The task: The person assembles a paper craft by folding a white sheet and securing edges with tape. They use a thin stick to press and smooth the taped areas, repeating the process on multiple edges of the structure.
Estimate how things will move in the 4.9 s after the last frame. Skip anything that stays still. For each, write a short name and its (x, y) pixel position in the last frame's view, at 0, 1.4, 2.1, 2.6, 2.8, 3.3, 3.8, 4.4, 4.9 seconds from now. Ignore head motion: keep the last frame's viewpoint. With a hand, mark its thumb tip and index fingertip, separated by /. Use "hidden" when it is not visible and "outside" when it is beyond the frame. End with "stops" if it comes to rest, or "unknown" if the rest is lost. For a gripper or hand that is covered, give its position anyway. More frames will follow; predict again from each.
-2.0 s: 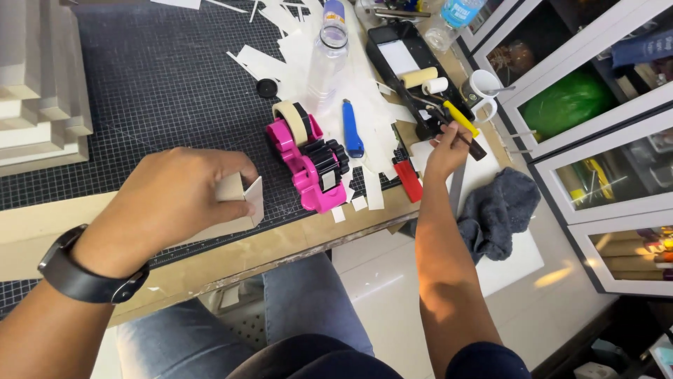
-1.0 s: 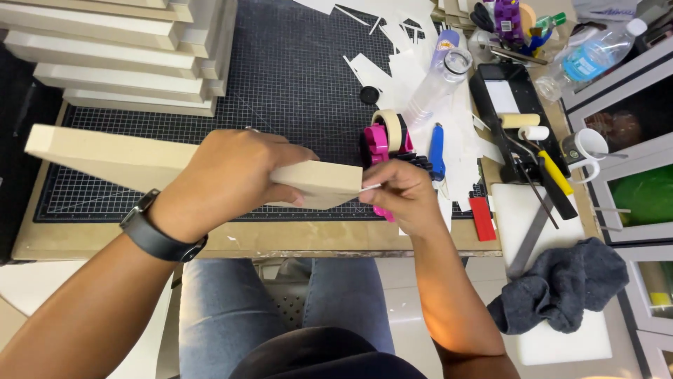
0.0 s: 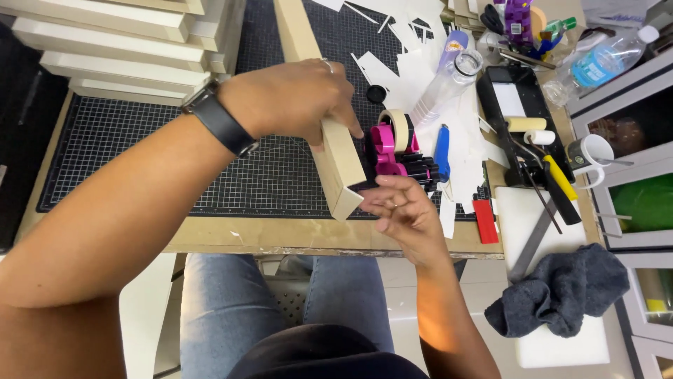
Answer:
shallow cardboard tray with white lining: (316, 95) (323, 96) (315, 84) (315, 75) (318, 73) (323, 73) (326, 72) stops
left hand: (315, 151)/(356, 132) (327, 142)/(378, 111) (349, 167)/(377, 128) (348, 154)/(368, 119) (350, 151)/(370, 121) (353, 153)/(370, 131) (355, 155)/(374, 128) (357, 156)/(376, 127) (363, 151)/(382, 125)
right hand: (375, 224)/(379, 181) (467, 209)/(475, 200) (364, 171)/(356, 164) (353, 153)/(344, 154) (353, 153)/(344, 153) (353, 156)/(345, 152) (359, 157)/(348, 152) (365, 161)/(372, 146) (369, 153)/(366, 142)

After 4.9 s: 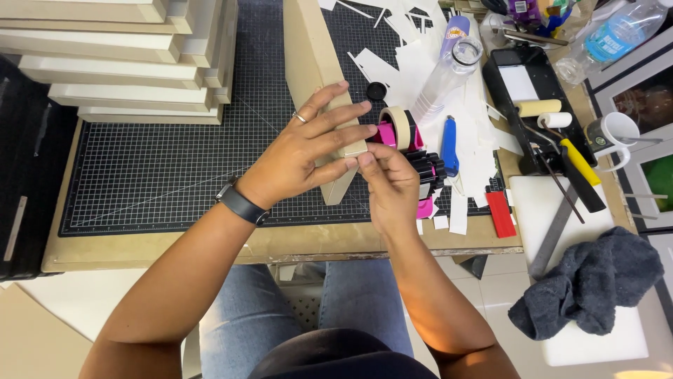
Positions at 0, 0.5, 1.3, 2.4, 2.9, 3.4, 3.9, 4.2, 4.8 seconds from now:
small piece of masking tape: (421, 190) (421, 190) (421, 190) (385, 162) (368, 149) (364, 150) stops
left hand: (356, 159)/(373, 131) (357, 159)/(374, 132) (354, 155)/(371, 131) (360, 158)/(377, 129) (365, 156)/(381, 126) (360, 152)/(381, 124) (363, 159)/(380, 121) (361, 159)/(377, 127) (356, 145)/(375, 132)
right hand: (366, 158)/(363, 147) (367, 157)/(363, 149) (447, 150)/(454, 149) (391, 169)/(398, 161) (377, 148)/(394, 131) (371, 146)/(395, 131) (373, 146)/(398, 137) (370, 157)/(393, 145) (367, 161)/(397, 160)

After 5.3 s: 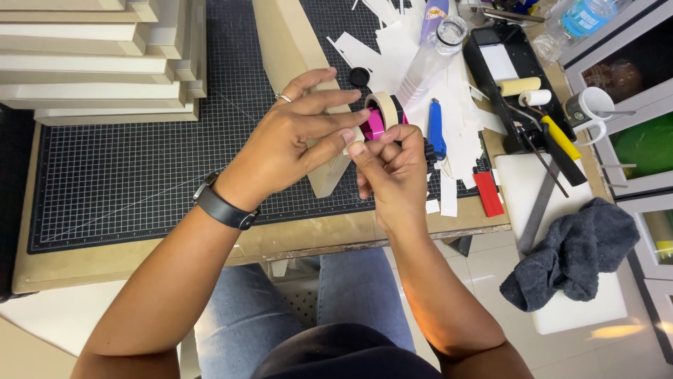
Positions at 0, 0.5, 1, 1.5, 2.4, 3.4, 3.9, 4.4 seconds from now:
shallow cardboard tray with white lining: (294, 69) (299, 67) (299, 63) (299, 59) (299, 60) (242, 114) (220, 100) (200, 175)
left hand: (350, 137)/(365, 120) (354, 133)/(371, 119) (349, 127)/(370, 110) (349, 127)/(368, 107) (346, 128)/(367, 107) (183, 104)/(79, 17) (235, 204)/(219, 177) (305, 182)/(308, 121)
right hand: (357, 146)/(384, 142) (358, 151)/(358, 139) (358, 140)/(353, 150) (350, 141)/(352, 142) (335, 150)/(351, 145) (318, 232)/(287, 232) (361, 115)/(370, 97) (323, 159)/(332, 135)

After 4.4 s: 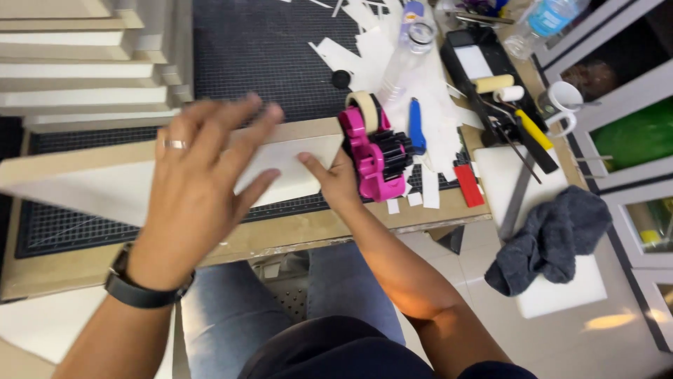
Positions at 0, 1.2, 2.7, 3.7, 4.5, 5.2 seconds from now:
shallow cardboard tray with white lining: (184, 174) (205, 154) (170, 173) (170, 169) (164, 166) (173, 160)
thin dark glue brush: (517, 153) (532, 131) (451, 147) (451, 150) (565, 156) (517, 156)
left hand: (279, 170)/(275, 110) (266, 127)/(272, 120) (288, 129)/(257, 138) (288, 128)/(258, 134) (285, 130)/(255, 135) (293, 135)/(260, 136)
right hand: (303, 155)/(311, 132) (540, 124)/(528, 129) (465, 143)/(445, 139) (464, 143)/(442, 143) (563, 142)/(550, 136) (504, 151)/(492, 162)

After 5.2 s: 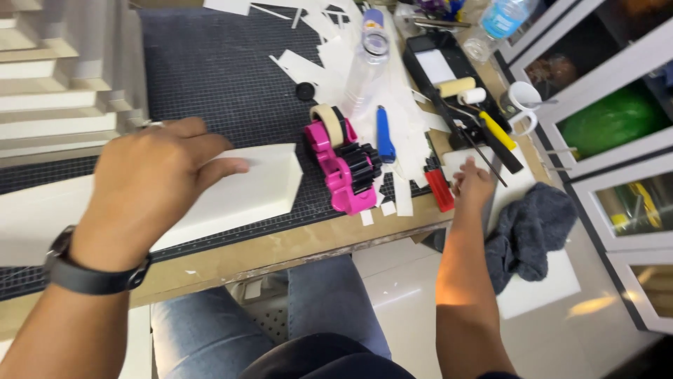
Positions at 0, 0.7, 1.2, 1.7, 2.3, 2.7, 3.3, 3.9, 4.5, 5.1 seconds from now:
shallow cardboard tray with white lining: (110, 205) (110, 216) (101, 218) (69, 190) (70, 190) (70, 191) (71, 184) stops
left hand: (246, 165)/(211, 168) (286, 157)/(276, 145) (236, 175)/(238, 158) (233, 164)/(234, 158) (234, 161)/(233, 156) (234, 163)/(232, 160) (241, 182)/(239, 160) (243, 185)/(241, 157) (240, 190)/(243, 151) (250, 193)/(242, 148)
right hand: (472, 156)/(462, 168) (305, 178)/(296, 157) (288, 190)/(287, 161) (246, 191)/(248, 158) (254, 191)/(260, 164) stops

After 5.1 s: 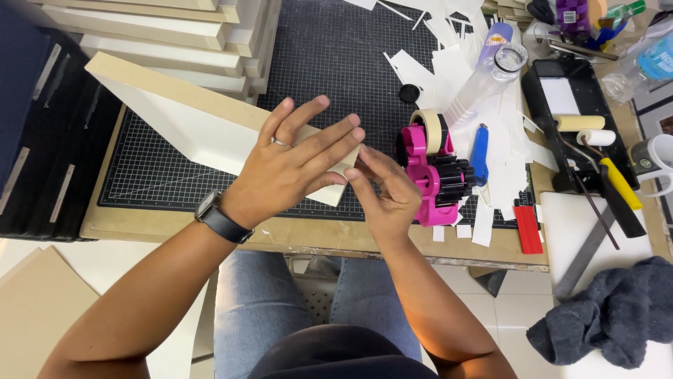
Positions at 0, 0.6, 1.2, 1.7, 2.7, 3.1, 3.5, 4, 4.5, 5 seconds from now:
shallow cardboard tray with white lining: (221, 124) (223, 123) (224, 122) (222, 123) (223, 130) (223, 132) (222, 133) (213, 129) (206, 130) (203, 129)
small piece of masking tape: hidden hidden hidden hidden hidden (445, 194) (445, 194) (445, 196) (370, 163) (350, 159)
left hand: (351, 175)/(362, 130) (354, 170)/(352, 146) (355, 171)/(353, 149) (354, 170)/(355, 148) (351, 168)/(349, 153) (350, 169)/(347, 154) (351, 170)/(347, 155) (348, 172)/(346, 156) (347, 174)/(345, 157) (349, 177)/(334, 145)
right hand: (351, 173)/(365, 151) (351, 169)/(365, 150) (350, 173)/(362, 151) (347, 186)/(355, 165) (475, 157)/(460, 161) (458, 153)/(452, 162) (475, 176)/(488, 175) (448, 197)/(453, 197) (373, 158)/(379, 113) (350, 154)/(362, 107)

